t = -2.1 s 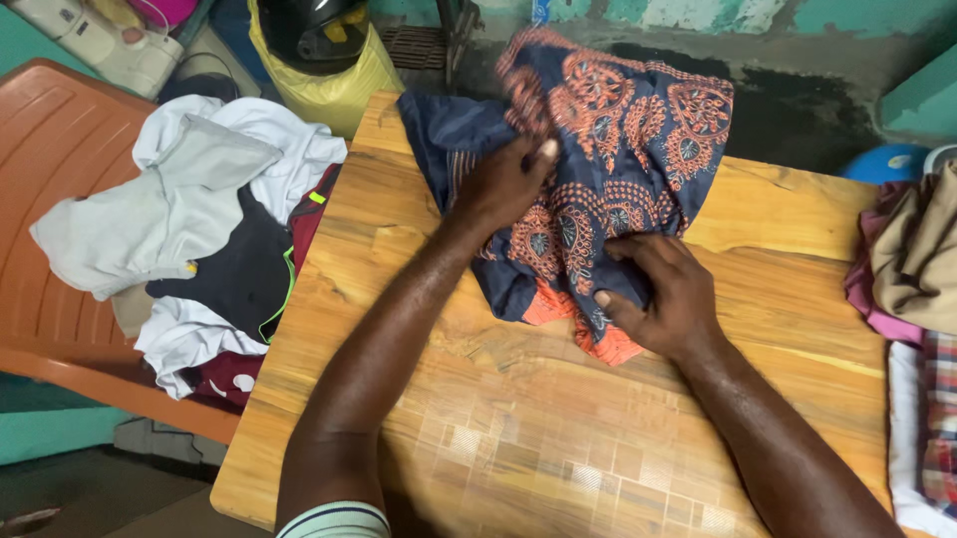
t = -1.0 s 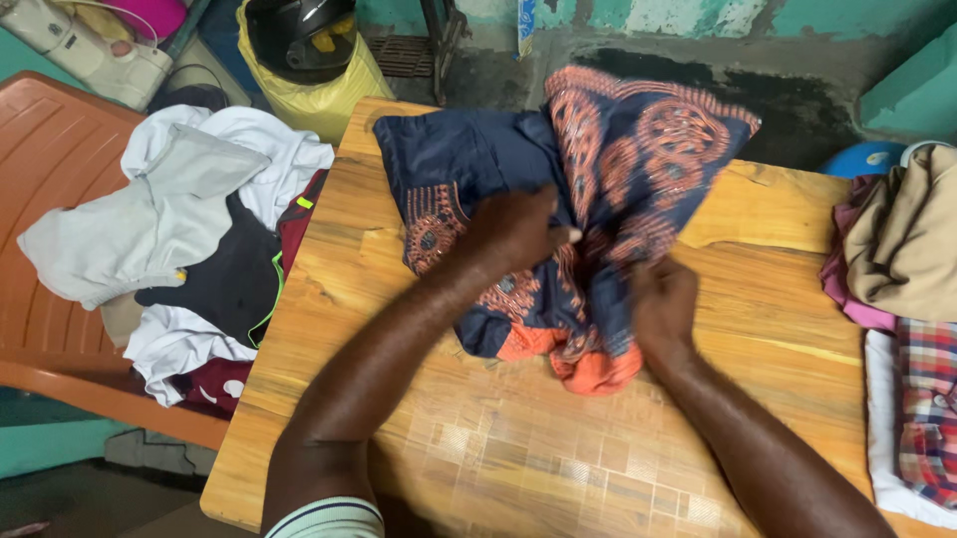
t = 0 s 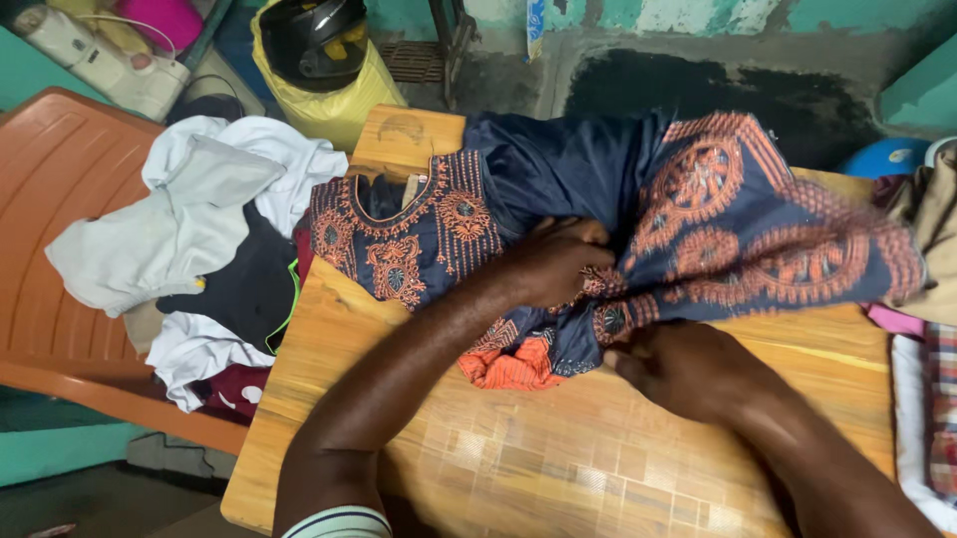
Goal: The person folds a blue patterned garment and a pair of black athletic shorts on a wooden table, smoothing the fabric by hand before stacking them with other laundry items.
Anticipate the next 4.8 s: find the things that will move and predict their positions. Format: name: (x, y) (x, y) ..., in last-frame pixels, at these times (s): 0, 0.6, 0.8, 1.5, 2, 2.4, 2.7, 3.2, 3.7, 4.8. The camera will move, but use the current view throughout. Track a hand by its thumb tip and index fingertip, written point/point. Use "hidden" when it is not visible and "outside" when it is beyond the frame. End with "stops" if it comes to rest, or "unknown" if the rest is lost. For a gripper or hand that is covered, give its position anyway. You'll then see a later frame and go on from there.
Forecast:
navy dress with orange pattern: (583, 217) (563, 274) (558, 282) (576, 291) (598, 255) (618, 280) (609, 280) (585, 275) (577, 277) (600, 273)
left hand: (581, 284)/(617, 263) (483, 235)/(455, 205) (537, 262)/(538, 194) (538, 275)/(539, 231) (466, 195)/(438, 148) (565, 269)/(571, 208) (524, 247)/(501, 190) (603, 303)/(610, 231) (594, 323)/(601, 248) (542, 259)/(532, 182)
right hand: (609, 358)/(629, 370) (668, 279)/(694, 286) (637, 260)/(677, 203) (619, 275)/(637, 234) (650, 257)/(666, 238) (608, 406)/(598, 394) (671, 342)/(696, 331) (682, 256)/(684, 229) (716, 214)/(719, 215) (774, 200)/(853, 147)

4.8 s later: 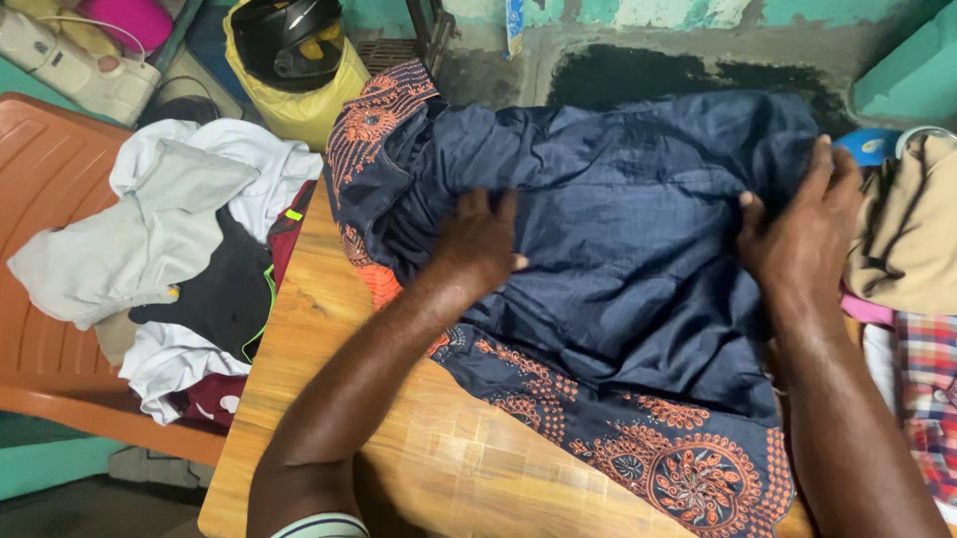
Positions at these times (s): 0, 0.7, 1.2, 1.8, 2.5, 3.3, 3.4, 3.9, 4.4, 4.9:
navy dress with orange pattern: (583, 276) (582, 278) (584, 274) (561, 259) (551, 285) (533, 304) (534, 305) (528, 311) (538, 294) (536, 294)
left hand: (526, 264)/(513, 187) (519, 409)/(539, 338) (493, 204)/(490, 171) (364, 220)/(345, 224) (539, 342)/(534, 329) (606, 255)/(599, 206) (609, 261)/(602, 217) (552, 185)/(572, 165) (550, 152)/(540, 122) (542, 237)/(525, 196)
right hand: (752, 199)/(825, 144) (682, 240)/(681, 227) (584, 310)/(573, 255) (525, 330)/(516, 291) (608, 356)/(603, 328) (679, 191)/(686, 181) (696, 187)/(715, 147) (677, 213)/(679, 172) (777, 155)/(800, 153) (724, 251)/(734, 212)

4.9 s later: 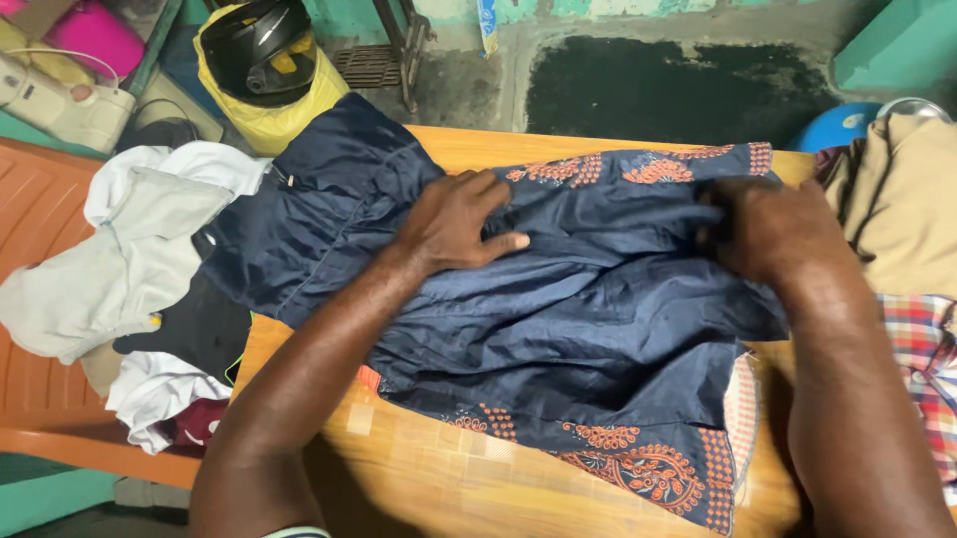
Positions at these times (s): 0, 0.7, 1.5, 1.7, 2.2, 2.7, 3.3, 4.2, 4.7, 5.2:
left hand: (518, 243)/(498, 203) (537, 150)/(514, 147) (531, 109)/(539, 96) (621, 214)/(619, 196) (590, 183)/(578, 130) (630, 312)/(637, 246) (528, 198)/(520, 146) (545, 152)/(546, 118) (520, 188)/(524, 172) (540, 264)/(519, 188)
right hand: (699, 246)/(708, 206) (728, 159)/(740, 163) (565, 324)/(593, 310) (612, 242)/(620, 237) (639, 201)/(683, 153) (664, 176)/(718, 118) (679, 177)/(724, 124) (736, 192)/(747, 167) (706, 259)/(717, 206) (628, 227)/(647, 165)

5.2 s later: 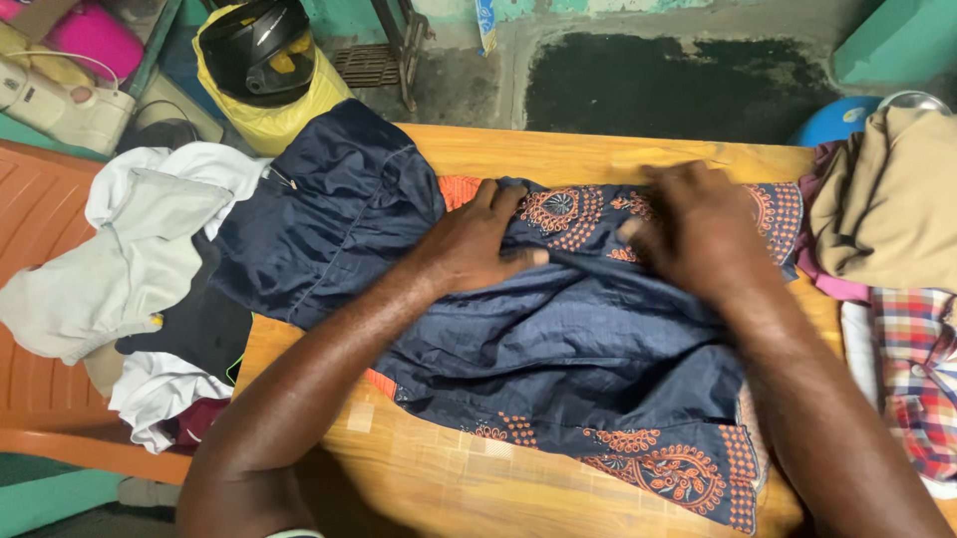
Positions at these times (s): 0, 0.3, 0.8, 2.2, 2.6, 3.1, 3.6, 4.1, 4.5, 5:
navy dress with orange pattern: (516, 299) (530, 295) (540, 290) (530, 295) (532, 295) (525, 291) (544, 290) stops
left hand: (541, 263)/(520, 188) (534, 226)/(508, 185) (523, 209)/(521, 194) (429, 254)/(422, 241) (335, 209)/(335, 201) (400, 234)/(398, 189) (477, 245)/(465, 191) (475, 234)/(453, 183) (645, 263)/(649, 203) (626, 254)/(618, 199)
right hand: (630, 226)/(648, 164) (665, 206)/(670, 186) (584, 259)/(588, 213) (471, 239)/(462, 224) (471, 243)/(458, 226) (507, 235)/(498, 196) (623, 254)/(632, 205) (686, 217)/(739, 180) (684, 217)/(715, 211) (699, 300)/(727, 244)

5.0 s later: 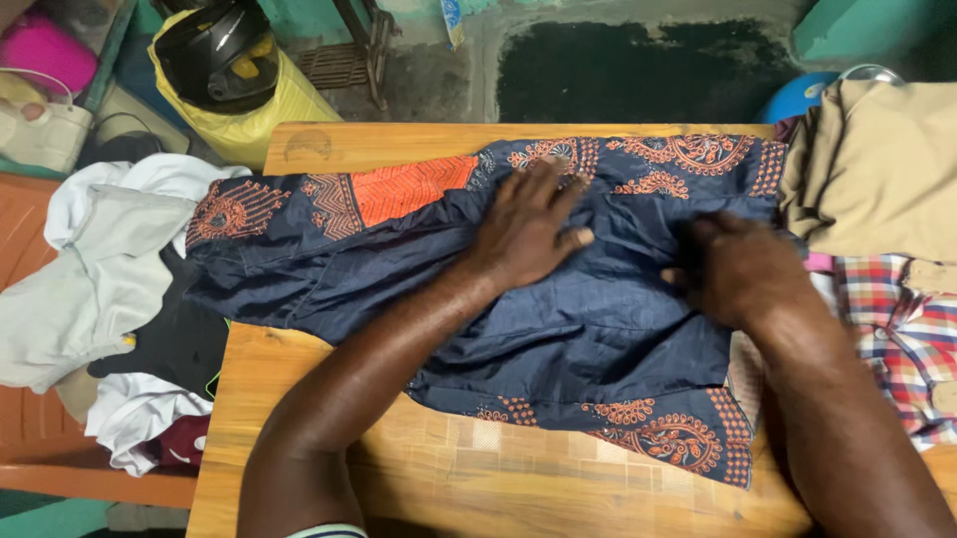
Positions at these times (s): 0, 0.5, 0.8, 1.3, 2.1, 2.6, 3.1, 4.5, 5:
navy dress with orange pattern: (508, 276) (504, 265) (502, 264) (507, 237) stops
left hand: (591, 236)/(580, 183) (543, 421)/(523, 397) (521, 393)/(521, 374) (522, 275)/(524, 270) (551, 222)/(538, 214) (547, 210)/(531, 191) (580, 222)/(559, 218) (557, 261)/(542, 239) (512, 375)/(525, 298)
right hand: (665, 276)/(688, 219) (637, 407)/(638, 364) (597, 429)/(567, 378) (704, 312)/(713, 276) (689, 211)/(717, 207) (663, 261)/(688, 238) (644, 331)/(614, 311) (668, 267)/(722, 237) (591, 410)/(599, 321)

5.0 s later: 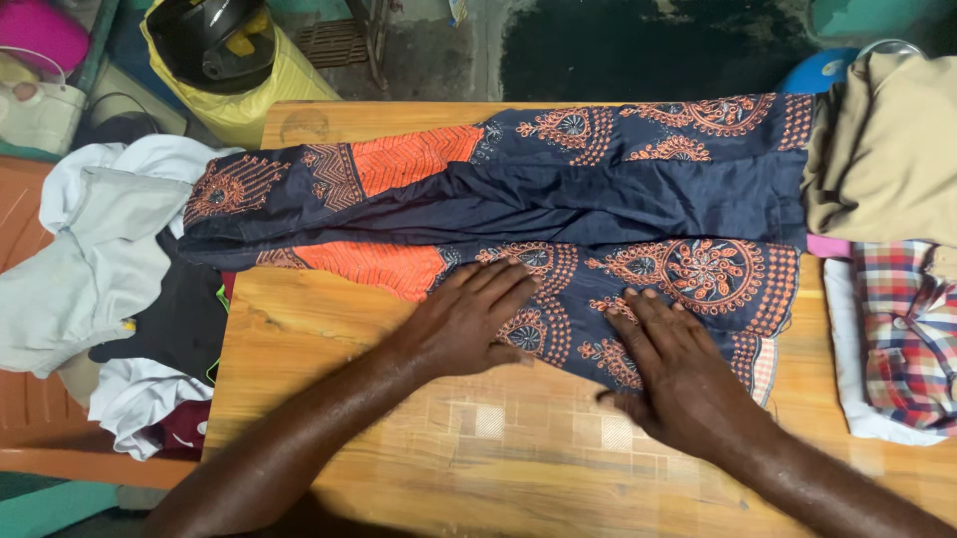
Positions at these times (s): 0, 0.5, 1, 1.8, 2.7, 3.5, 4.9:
navy dress with orange pattern: (516, 217) (523, 227) (520, 204) (519, 190) (522, 212) (518, 224) (508, 242)
left hand: (522, 362)/(537, 283) (513, 286)/(521, 275) (544, 216)/(520, 187) (616, 240)/(623, 205) (641, 279)/(638, 217) (635, 228)/(625, 203) (558, 215)/(535, 214)
right hand: (603, 398)/(612, 307) (723, 363)/(675, 308) (709, 219)/(712, 203) (616, 329)/(627, 290) (767, 277)/(788, 242) (723, 231)/(732, 210) (727, 190)/(747, 200)

